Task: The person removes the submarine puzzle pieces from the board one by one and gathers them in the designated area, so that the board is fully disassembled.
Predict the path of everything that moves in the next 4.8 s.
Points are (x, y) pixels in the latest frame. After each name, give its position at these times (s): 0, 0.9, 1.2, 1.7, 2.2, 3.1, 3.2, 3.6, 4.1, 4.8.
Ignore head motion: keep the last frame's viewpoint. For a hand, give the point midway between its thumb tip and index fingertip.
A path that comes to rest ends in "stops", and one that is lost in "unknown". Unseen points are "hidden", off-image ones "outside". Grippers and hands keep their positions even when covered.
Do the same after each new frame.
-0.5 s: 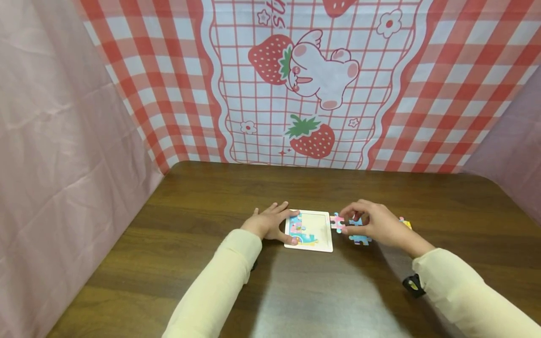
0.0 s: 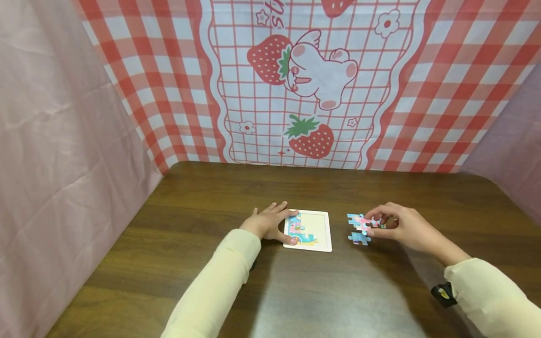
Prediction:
pink center puzzle piece: (363, 224) (387, 241) stops
right hand: (370, 226) (395, 242) (394, 244) (393, 244) (389, 232) (353, 228) (346, 227) (333, 228) (319, 233) (312, 240)

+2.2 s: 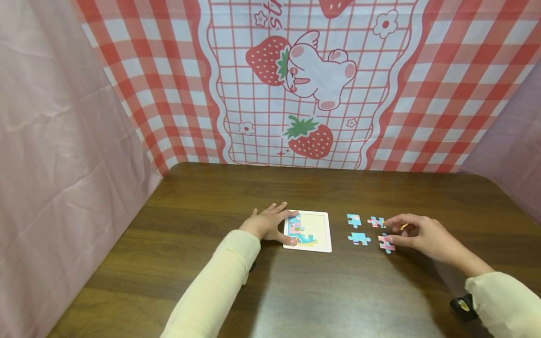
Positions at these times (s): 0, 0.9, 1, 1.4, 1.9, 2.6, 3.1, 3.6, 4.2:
right hand: (388, 232) (352, 228) (346, 228) (332, 229) (318, 234) (312, 241) (313, 240) (319, 237) (320, 237)

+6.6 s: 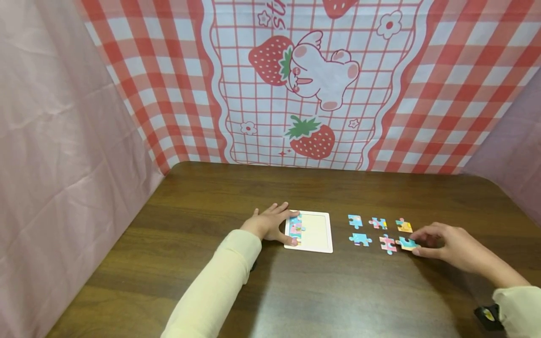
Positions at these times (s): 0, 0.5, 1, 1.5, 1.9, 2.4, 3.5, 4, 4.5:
right hand: (414, 245) (418, 248) (391, 235) (359, 226) (337, 223) (316, 221) (304, 224) (307, 223) (310, 223)

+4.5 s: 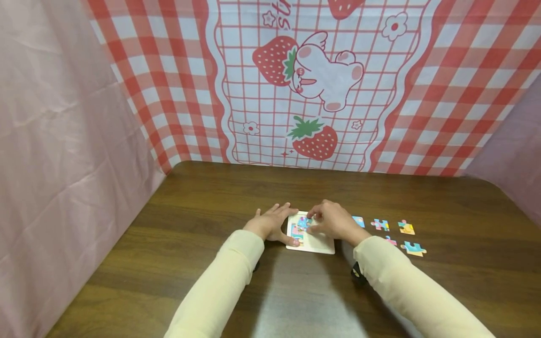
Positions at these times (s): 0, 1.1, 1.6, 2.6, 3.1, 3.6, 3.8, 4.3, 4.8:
blue corner puzzle piece: (304, 223) (318, 224) (340, 233) (367, 260) stops
right hand: (312, 224) (325, 225) (345, 234) (372, 261) (371, 251) (349, 238) (339, 235) (313, 229) (305, 229)

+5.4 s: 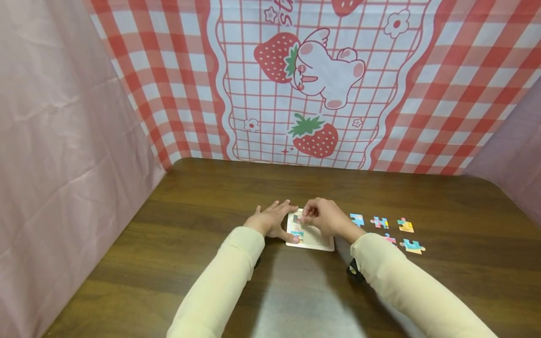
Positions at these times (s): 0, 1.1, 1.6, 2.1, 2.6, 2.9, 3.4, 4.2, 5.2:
pink and blue edge puzzle piece: (299, 221) (310, 225) (311, 227) (322, 225) (347, 226) (364, 234) (387, 248) (392, 263) (392, 264)
right hand: (308, 219) (316, 228) (317, 228) (328, 227) (352, 228) (369, 233) (392, 249) (398, 262) (347, 226)

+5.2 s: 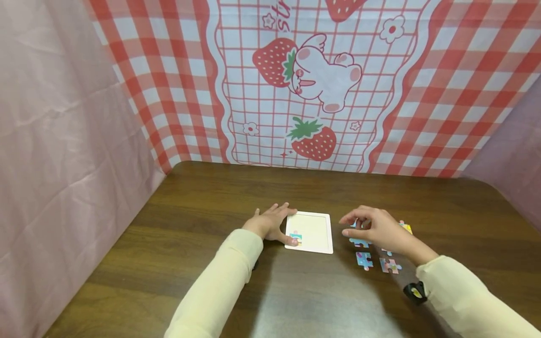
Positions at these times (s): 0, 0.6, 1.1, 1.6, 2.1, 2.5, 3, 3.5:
yellow and blue corner puzzle piece: (297, 238) (297, 238) (296, 237) (301, 236) (301, 236) (314, 235) (345, 236) hidden
right hand: (345, 228) (309, 235) (304, 240) (308, 235) (309, 236) (323, 236) (352, 238) unknown

